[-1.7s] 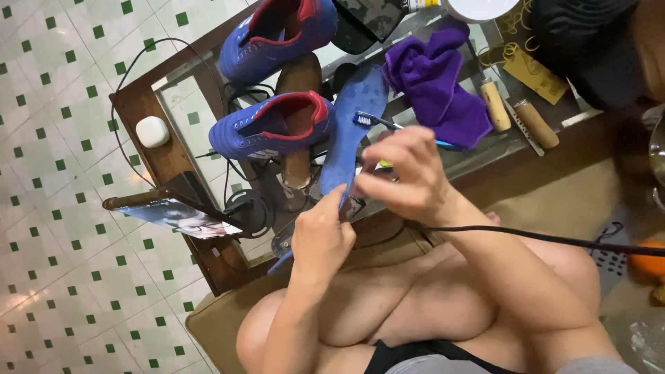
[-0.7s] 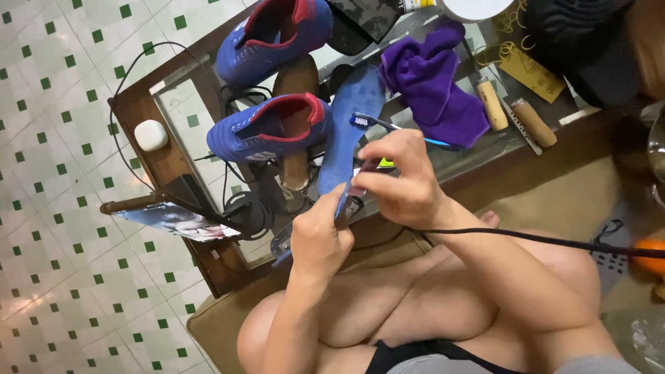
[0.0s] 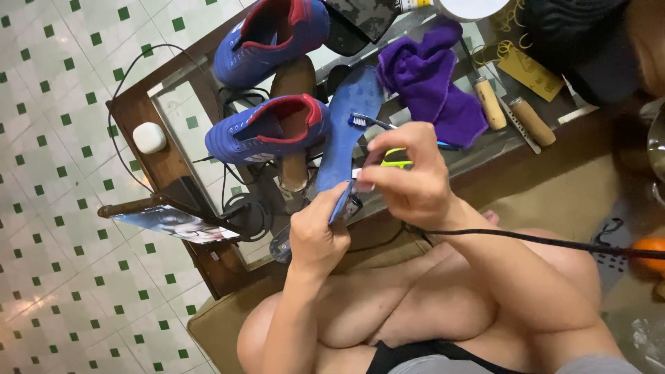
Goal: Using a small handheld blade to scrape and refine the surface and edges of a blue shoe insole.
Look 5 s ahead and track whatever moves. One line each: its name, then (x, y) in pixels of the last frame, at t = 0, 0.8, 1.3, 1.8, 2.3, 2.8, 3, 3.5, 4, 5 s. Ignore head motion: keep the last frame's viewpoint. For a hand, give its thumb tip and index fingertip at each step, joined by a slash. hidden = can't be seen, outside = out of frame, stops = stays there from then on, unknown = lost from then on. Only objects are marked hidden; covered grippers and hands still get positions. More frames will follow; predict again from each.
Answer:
left hand: (338, 200)/(354, 185) (339, 200)/(359, 187) (332, 203)/(358, 186) (332, 208)/(356, 187) (333, 208)/(355, 188) (331, 210)/(357, 188) (334, 205)/(357, 188) (334, 211)/(356, 190) (330, 216)/(339, 188) (329, 224)/(342, 193)
right hand: (362, 163)/(357, 178) (357, 184)/(358, 191) (361, 173)/(363, 176) (365, 162)/(363, 176) (360, 173)/(359, 186) (365, 163)/(360, 181) (367, 161)/(364, 174) (363, 173)/(361, 192) (345, 193)/(347, 199) (351, 188)/(348, 195)

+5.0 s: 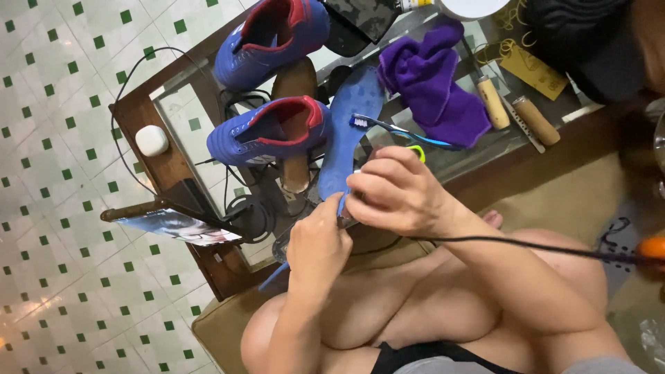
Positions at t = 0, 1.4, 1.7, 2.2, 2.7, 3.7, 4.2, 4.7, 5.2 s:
blue shoe insole: (340, 209) (337, 225) (334, 234) (333, 242) (320, 244) (325, 244) stops
left hand: (329, 226)/(342, 195) (331, 188)/(327, 188) (326, 187)/(326, 191) (334, 194)/(338, 197) (330, 204)/(350, 195) (338, 193)/(364, 192) (341, 193)/(349, 203) (348, 194)/(365, 198) (346, 195)/(363, 197)
right hand: (349, 192)/(346, 198) (373, 174)/(363, 177) (363, 179)/(354, 184) (374, 157)/(369, 160) (382, 141)/(376, 139) (370, 148)/(370, 159) (351, 200)/(350, 207) (380, 147)/(383, 159) (375, 161)/(372, 174)

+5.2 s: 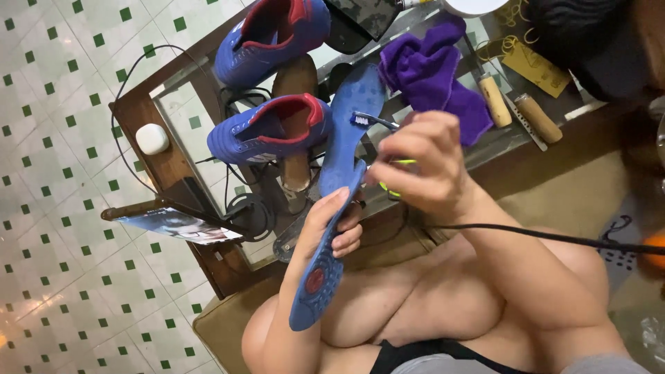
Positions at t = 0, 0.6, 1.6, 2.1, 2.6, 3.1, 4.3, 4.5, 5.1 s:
small handheld blade: (368, 178) (366, 166) (380, 156) (371, 169) (363, 175) (363, 171) (364, 175) (368, 160) (364, 178)
right hand: (373, 158)/(370, 171) (361, 160)/(371, 164) (385, 136)/(378, 154) (375, 150)/(375, 162) (366, 158)/(365, 173) (370, 151)/(366, 170) (371, 154)/(364, 173) (382, 136)/(367, 158) (376, 156)/(366, 179)

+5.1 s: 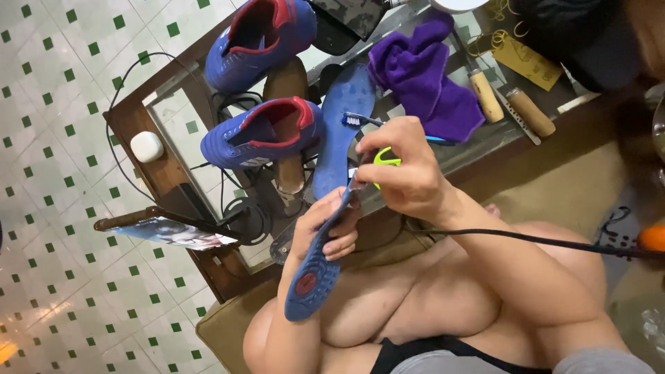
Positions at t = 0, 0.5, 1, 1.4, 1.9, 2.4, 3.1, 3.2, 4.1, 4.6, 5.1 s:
small handheld blade: (354, 181) (355, 172) (359, 165) (359, 168) hidden hidden hidden hidden hidden hidden hidden
left hand: (336, 202)/(352, 201) (335, 201)/(353, 201) (332, 204)/(349, 206) (333, 202)/(352, 202) (336, 199)/(351, 202) (338, 198)/(350, 199) (332, 189)/(346, 201) (332, 185)/(347, 199) (333, 187)/(344, 202) stops
right hand: (365, 158)/(357, 182) (368, 149)/(355, 170) (366, 147)/(357, 163) (364, 151)/(361, 166) (354, 179)/(358, 187) (353, 169)/(360, 178) (343, 170)/(345, 183) (342, 162)/(347, 173) (355, 157)/(355, 165) (342, 183)/(340, 196) (344, 173)/(342, 183)

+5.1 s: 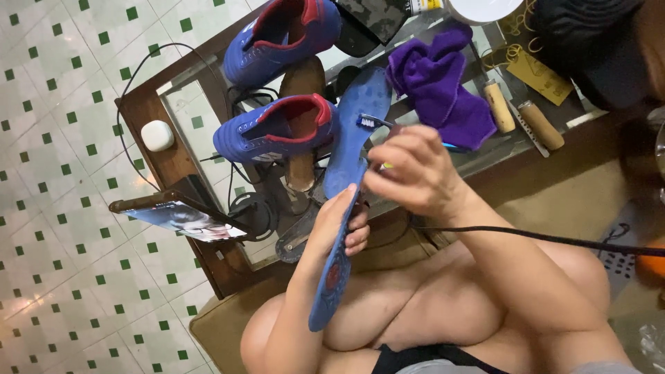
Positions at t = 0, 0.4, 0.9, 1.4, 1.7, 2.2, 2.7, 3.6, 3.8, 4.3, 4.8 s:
blue shoe insole: (339, 240) (337, 241) (337, 243) (337, 243) (336, 241) (337, 242) (338, 239) (332, 239) (324, 234) (344, 228) (342, 206)
left hand: (351, 185)/(360, 199) (351, 186)/(361, 198) (354, 187)/(360, 202) (355, 186)/(362, 202) (351, 185)/(362, 199) (354, 187)/(359, 202) (350, 183)/(356, 200) (342, 196)/(356, 183) (348, 195)/(360, 182) (345, 182)/(363, 169) (340, 166)/(362, 156)
right hand: (366, 168)/(362, 178) (371, 162)/(367, 172) (383, 149)/(381, 161) (370, 174)/(365, 187) (376, 159)/(375, 171) (366, 175)/(362, 188) (377, 157)/(380, 162) (363, 237)/(351, 226) (336, 230)/(340, 218) outside/(412, 373) (485, 132)/(479, 115)

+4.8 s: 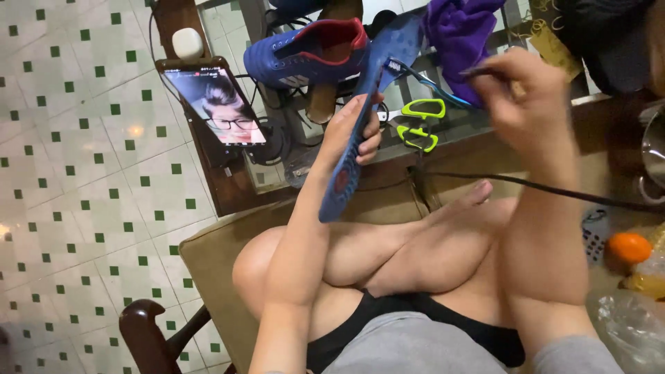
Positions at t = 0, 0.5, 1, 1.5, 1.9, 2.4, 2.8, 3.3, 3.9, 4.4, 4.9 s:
blue shoe insole: (353, 140) (355, 156) (358, 160) (362, 161) (361, 157) (360, 153) (361, 154) (362, 150) (361, 154) stops
small handheld blade: (471, 73) (367, 136) (384, 112) (385, 105) (385, 101) (385, 95) (389, 91) (391, 92) (393, 93) hidden hidden
left hand: (360, 99)/(379, 96) (362, 105)/(369, 105) (378, 115)/(381, 115) (378, 118)/(382, 118) (379, 114)/(383, 113) (380, 114)/(382, 115) (379, 112)/(382, 111) (375, 112)/(382, 110) (380, 115)/(384, 115) stops
right hand: (490, 81)/(488, 64) (373, 122)/(374, 128) (390, 97)/(390, 109) (382, 106)/(384, 113) (384, 102)/(377, 111) (388, 84)/(386, 97) (390, 77)/(393, 88) (388, 83)/(385, 98) (397, 76)/(394, 90) (390, 96)/(385, 109) (396, 84)/(388, 101)

